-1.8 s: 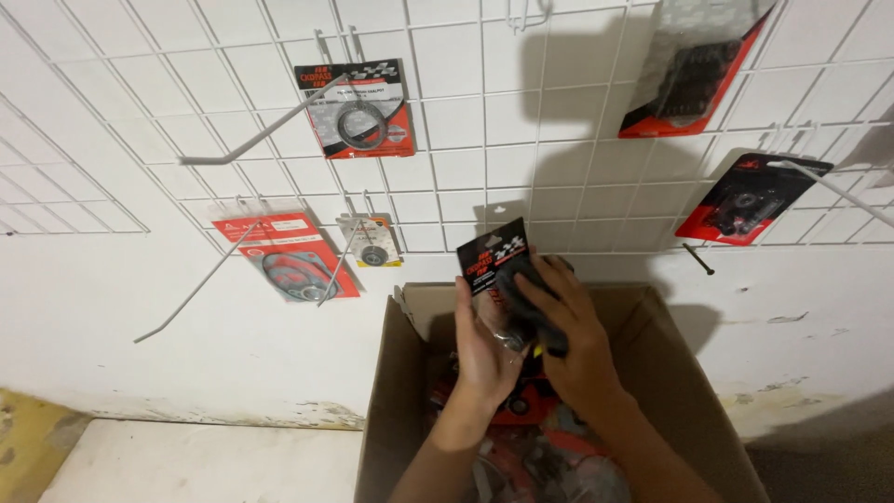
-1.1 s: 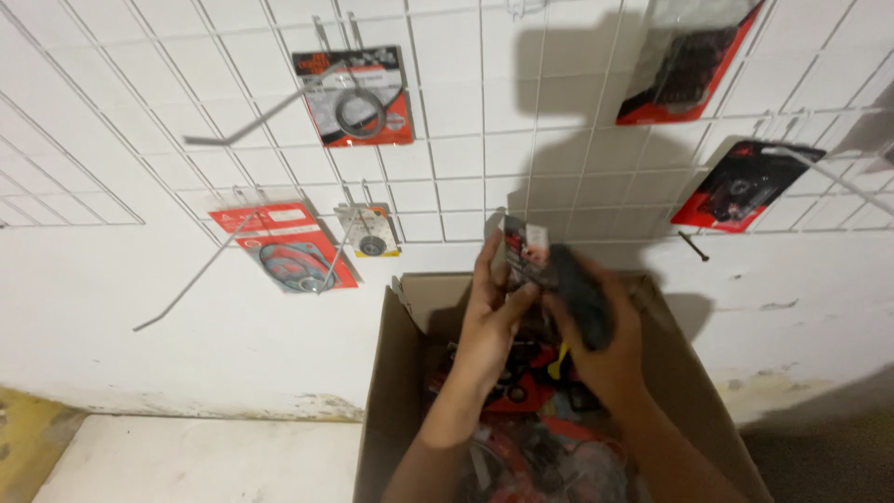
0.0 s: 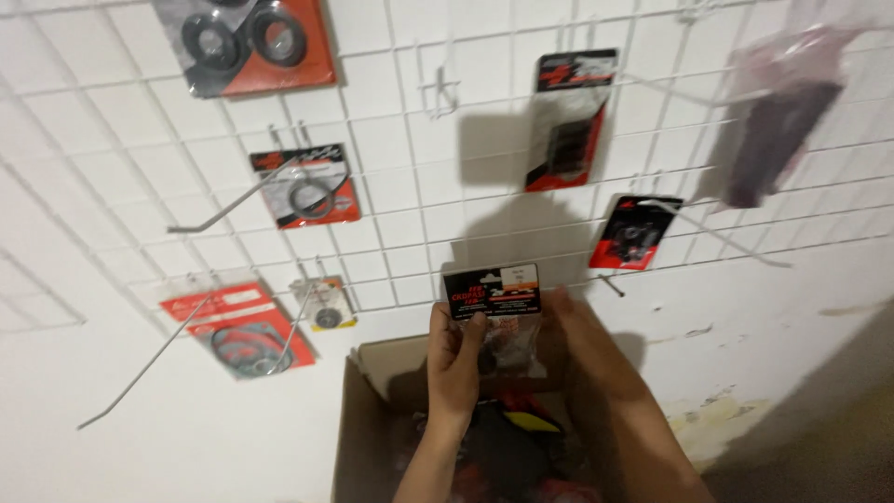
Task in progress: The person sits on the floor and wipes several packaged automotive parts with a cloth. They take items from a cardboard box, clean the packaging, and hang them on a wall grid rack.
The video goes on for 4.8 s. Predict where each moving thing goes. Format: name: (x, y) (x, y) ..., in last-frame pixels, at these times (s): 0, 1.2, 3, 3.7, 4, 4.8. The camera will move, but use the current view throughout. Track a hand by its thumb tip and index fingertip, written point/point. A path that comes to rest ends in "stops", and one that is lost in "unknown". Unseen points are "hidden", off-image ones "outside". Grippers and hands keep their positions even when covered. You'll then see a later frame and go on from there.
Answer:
clear parts bag with black header card: (499, 321) outside hidden hidden hidden hidden
dark grey and yellow cloth: (506, 442) (506, 442) (506, 442) (517, 455) (533, 429) (493, 306)
left hand: (479, 317)/(481, 309) outside (575, 351)/(570, 284) (437, 436)/(434, 431) (454, 438)/(447, 430) (441, 300)/(447, 299)
right hand: (556, 295)/(534, 322) outside unknown

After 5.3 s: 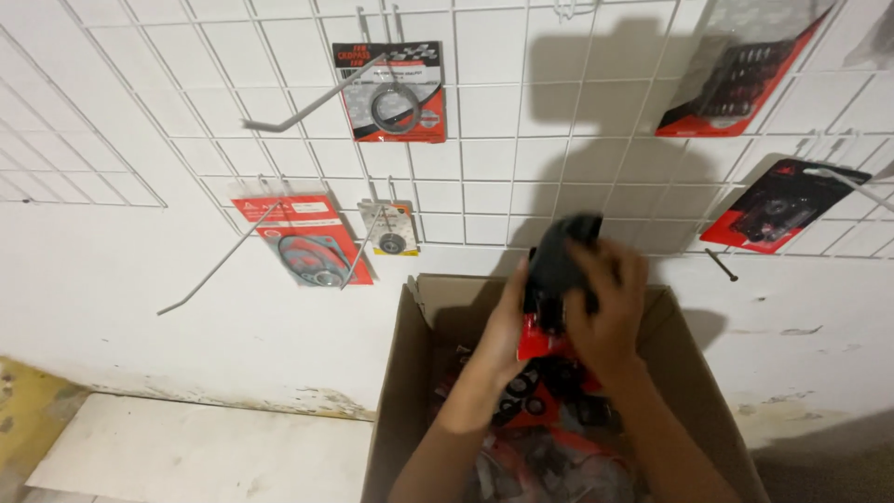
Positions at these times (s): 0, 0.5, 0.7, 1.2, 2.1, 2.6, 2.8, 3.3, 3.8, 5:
dark grey and yellow cloth: (562, 263) (529, 312) (591, 259) (550, 294) (592, 282) (530, 330) (576, 275) (575, 298) (563, 301) (594, 288)
black and red blister pack: (553, 296) (559, 307) (549, 308) (554, 318) (563, 326) (554, 310) (557, 322) (554, 319) (559, 331) (562, 323)
left hand: (514, 264)/(534, 269) (517, 264)/(558, 265) (506, 262)/(549, 271) (510, 271)/(553, 277) (531, 273)/(562, 293) (523, 277)/(564, 276) (528, 281)/(559, 284) (527, 272)/(564, 281) (532, 271)/(566, 291) (534, 261)/(567, 286)
right hand: (571, 289)/(557, 252) (547, 328)/(524, 310) (596, 287)/(571, 263) (560, 315)/(543, 299) (592, 308)/(580, 298) (555, 372)/(533, 347) (580, 320)/(562, 293) (589, 332)/(570, 310) (574, 324)/(555, 309) (595, 322)/(587, 309)

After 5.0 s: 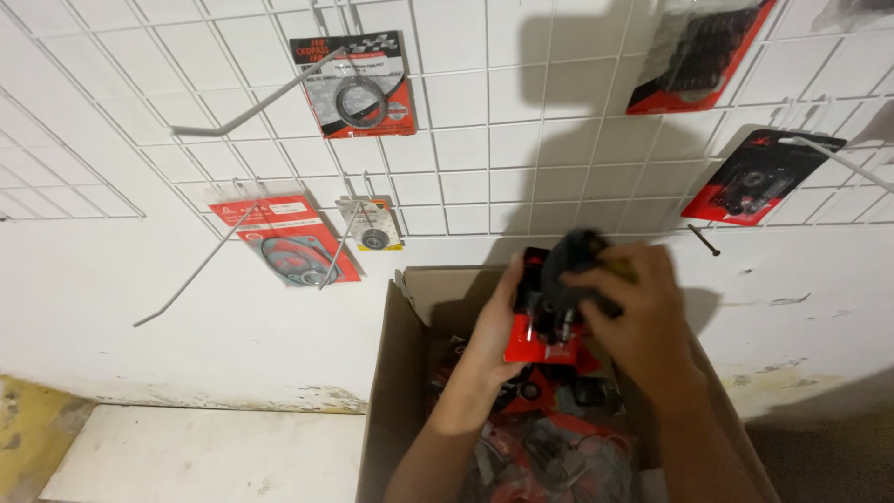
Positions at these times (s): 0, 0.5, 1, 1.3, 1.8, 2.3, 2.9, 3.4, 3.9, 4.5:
dark grey and yellow cloth: (577, 272) (573, 271) (569, 275) (572, 285) (600, 262) (584, 275) (569, 285) (547, 339) (558, 316) (561, 288)
black and red blister pack: (546, 309) (560, 320) (560, 321) (559, 324) (538, 308) (566, 331) (510, 282) (506, 279) (502, 283) (549, 313)
left hand: (515, 249)/(551, 272) (520, 261)/(548, 275) (520, 261)/(543, 272) (528, 262)/(548, 276) (519, 263)/(528, 276) (543, 270)/(546, 282) (458, 235)/(511, 236) (448, 243)/(504, 236) (448, 240)/(499, 237) (515, 251)/(541, 263)
right hand: (579, 307)/(570, 294) (584, 299)/(569, 284) (581, 303)/(566, 290) (578, 310)/(560, 301) (596, 298)/(586, 280) (585, 301)/(571, 288) (568, 303)/(560, 298) (544, 340)/(538, 330) (556, 326)/(550, 311) (564, 313)/(553, 275)

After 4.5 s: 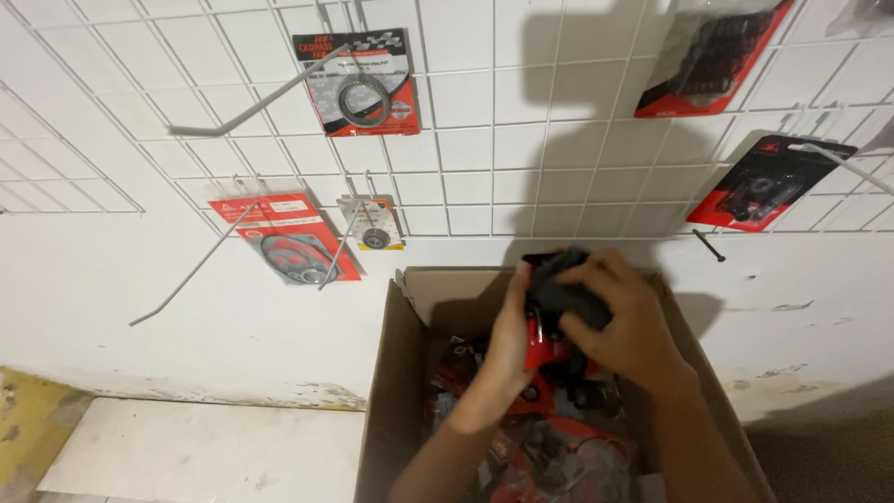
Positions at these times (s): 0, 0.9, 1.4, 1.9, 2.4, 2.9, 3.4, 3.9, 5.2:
dark grey and yellow cloth: (564, 289) (546, 293) (587, 269) (568, 293) (583, 278) (555, 328) (571, 288) (566, 287) (579, 296)
left hand: (518, 251)/(545, 263) (507, 248)/(548, 265) (519, 256)/(555, 284) (526, 265)/(564, 281) (512, 268)/(539, 271) (513, 257)/(558, 261) (522, 259)/(561, 278) (526, 266)/(562, 282) (555, 301)/(536, 253)
right hand: (567, 315)/(557, 276) (550, 318)/(538, 289) (579, 305)/(569, 276) (573, 314)/(564, 287) (576, 309)/(570, 283) (567, 359)/(551, 334) (572, 322)/(562, 302) (565, 317)/(548, 298) (572, 297)/(595, 242)

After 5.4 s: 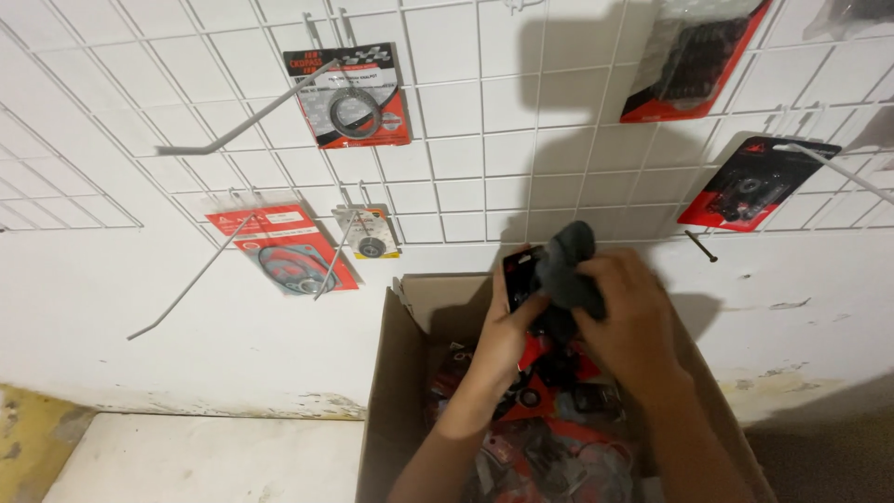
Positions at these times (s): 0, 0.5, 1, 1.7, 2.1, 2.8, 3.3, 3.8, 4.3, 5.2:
dark grey and yellow cloth: (567, 277) (570, 310) (601, 254) (488, 301) (489, 325) (536, 292) (516, 294) (549, 271) (536, 302) (564, 305)
black and red blister pack: (531, 305) (522, 301) (523, 295) (499, 289) (521, 285) (536, 322) (524, 305) (519, 304) (511, 305) (520, 303)
left hand: (539, 288)/(524, 251) (545, 303)/(525, 251) (487, 252)/(518, 249) (459, 256)/(514, 258) (472, 251)/(530, 266) (501, 283)/(534, 273) (487, 265)/(521, 268) (471, 264)/(502, 265) (476, 262)/(512, 269) (480, 261)/(521, 269)
right hand: (576, 304)/(582, 270) (563, 299)/(616, 221) (582, 272)/(606, 236) (488, 331)/(459, 291) (480, 349)/(459, 311) (521, 327)/(510, 271) (521, 328)/(501, 271) (565, 306)/(531, 247) (564, 362)/(510, 300) (589, 365)/(529, 320)

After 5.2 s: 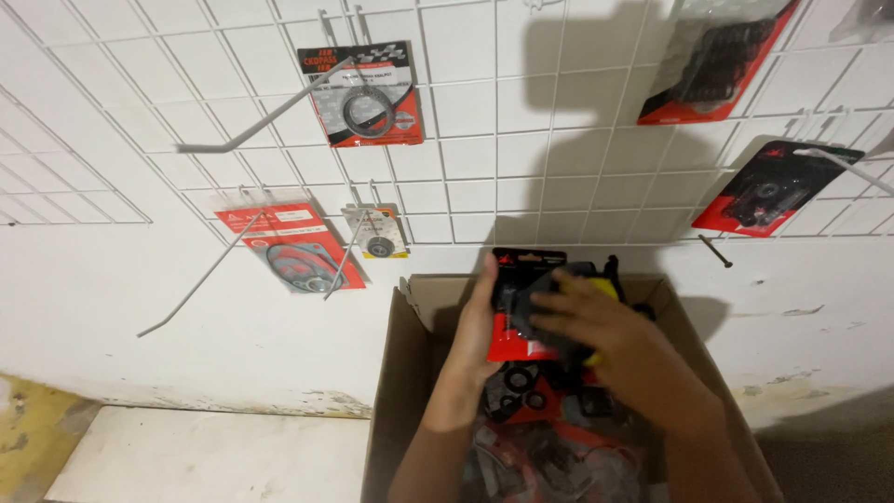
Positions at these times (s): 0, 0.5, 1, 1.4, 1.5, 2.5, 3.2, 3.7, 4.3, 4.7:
dark grey and yellow cloth: (570, 307) (570, 306) (550, 300) (541, 301) (555, 285) (541, 320) (553, 299) (534, 348) (576, 310) (566, 291)
black and red blister pack: (525, 305) (533, 311) (541, 323) (531, 318) (533, 308) (518, 304) (532, 311) (497, 286) (493, 284) (546, 321)
left hand: (486, 262)/(527, 271) (494, 264)/(527, 273) (502, 283)/(533, 265) (496, 278)/(533, 270) (483, 264)/(533, 266) (496, 264)/(525, 284) (500, 262)/(538, 275) (459, 266)/(487, 249) (455, 261)/(477, 240) (516, 275)/(552, 270)
right hand: (595, 368)/(535, 322) (606, 366)/(540, 321) (566, 356)/(522, 285) (542, 354)/(511, 284) (567, 343)/(531, 271) (590, 384)/(515, 346) (576, 360)/(521, 314) (577, 391)/(516, 353) (590, 380)/(553, 316) (581, 340)/(541, 278)

